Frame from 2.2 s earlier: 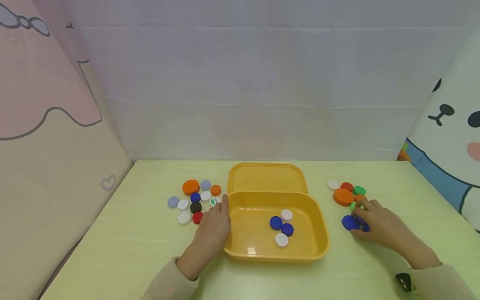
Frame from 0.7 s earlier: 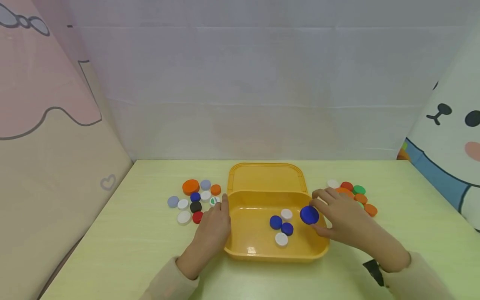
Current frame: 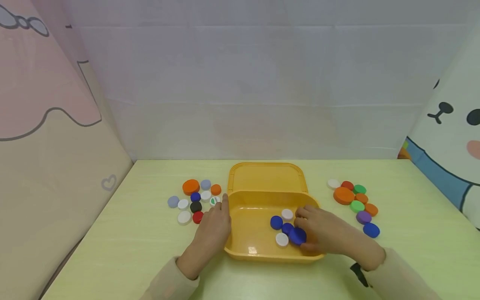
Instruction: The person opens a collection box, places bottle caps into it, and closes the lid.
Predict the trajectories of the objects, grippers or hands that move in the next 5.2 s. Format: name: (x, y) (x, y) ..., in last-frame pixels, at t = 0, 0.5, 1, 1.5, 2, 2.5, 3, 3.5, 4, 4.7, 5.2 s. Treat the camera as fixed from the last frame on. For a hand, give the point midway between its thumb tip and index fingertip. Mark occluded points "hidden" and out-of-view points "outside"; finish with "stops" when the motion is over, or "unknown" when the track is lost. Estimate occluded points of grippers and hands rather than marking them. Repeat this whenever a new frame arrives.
medium blue bottle cap: (371, 230) (371, 230) (371, 230) (371, 230) (371, 230) (372, 229) (371, 230) (371, 229) (356, 218) (312, 206) (298, 217)
right hand: (298, 239) (300, 242) (301, 224) (330, 211) (359, 219) (371, 232) (371, 236) (371, 234) (356, 224) (313, 210) (298, 221)

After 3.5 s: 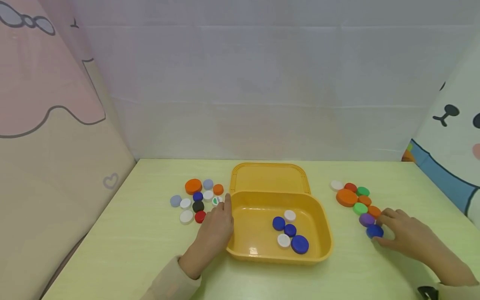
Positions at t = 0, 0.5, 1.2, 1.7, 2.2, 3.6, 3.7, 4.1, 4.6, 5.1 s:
medium blue bottle cap: (374, 232) (360, 220) (315, 208) (301, 218) (301, 224) stops
right hand: (374, 236) (359, 227) (315, 212) (301, 223) (303, 227) (314, 208) (319, 207) (340, 207) (359, 213) (368, 224)

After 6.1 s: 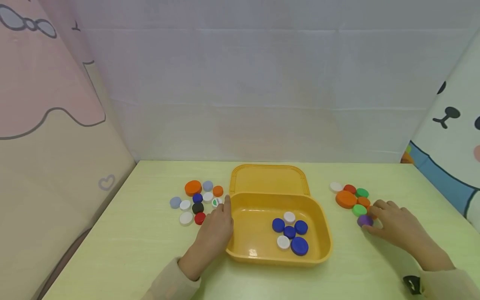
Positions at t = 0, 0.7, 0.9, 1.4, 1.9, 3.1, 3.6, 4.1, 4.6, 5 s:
purple bottle cap: (365, 221) (350, 213) (340, 211) (307, 217) (283, 228) (271, 238) stops
right hand: (365, 226) (352, 217) (339, 216) (309, 220) (283, 231) (273, 238) (284, 223) (312, 202) (344, 202) (356, 208)

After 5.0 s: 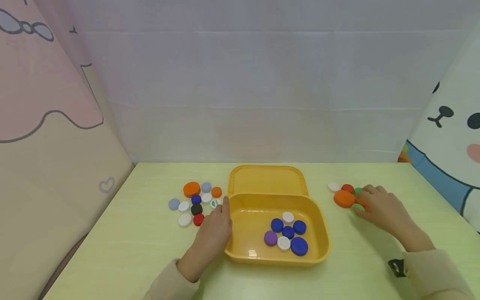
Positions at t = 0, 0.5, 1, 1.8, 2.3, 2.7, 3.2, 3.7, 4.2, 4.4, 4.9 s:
light green bottle cap: (358, 208) (358, 209) (357, 210) (355, 208) (339, 200) (314, 204) (292, 217) (289, 221) stops
right hand: (354, 207) (356, 211) (357, 213) (355, 211) (339, 203) (315, 207) (292, 219) (289, 223) (294, 215) (300, 209) (326, 197)

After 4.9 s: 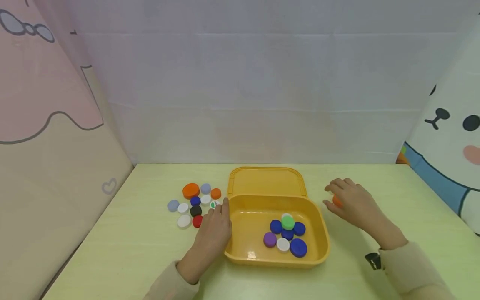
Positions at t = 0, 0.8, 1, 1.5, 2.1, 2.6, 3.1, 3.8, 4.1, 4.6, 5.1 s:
large orange bottle cap: (338, 201) (343, 199) (343, 199) (343, 199) (343, 199) (343, 199) (326, 203) (324, 202) (324, 201) (327, 193) (311, 204)
right hand: (325, 198) (343, 200) (342, 200) (341, 199) (340, 201) (342, 200) (336, 201) (323, 205) (323, 205) (328, 196) (311, 205)

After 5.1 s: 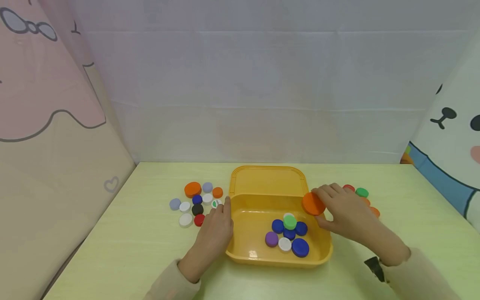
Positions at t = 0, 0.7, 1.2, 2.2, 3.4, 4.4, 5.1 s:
large orange bottle cap: (313, 203) (292, 242) (290, 247) (286, 251) stops
small orange bottle cap: (375, 212) (375, 212) (375, 212) (375, 212) (375, 212) (368, 208) (323, 209)
right hand: (313, 205) (291, 243) (289, 250) (311, 211) (371, 213) (368, 213) (325, 213)

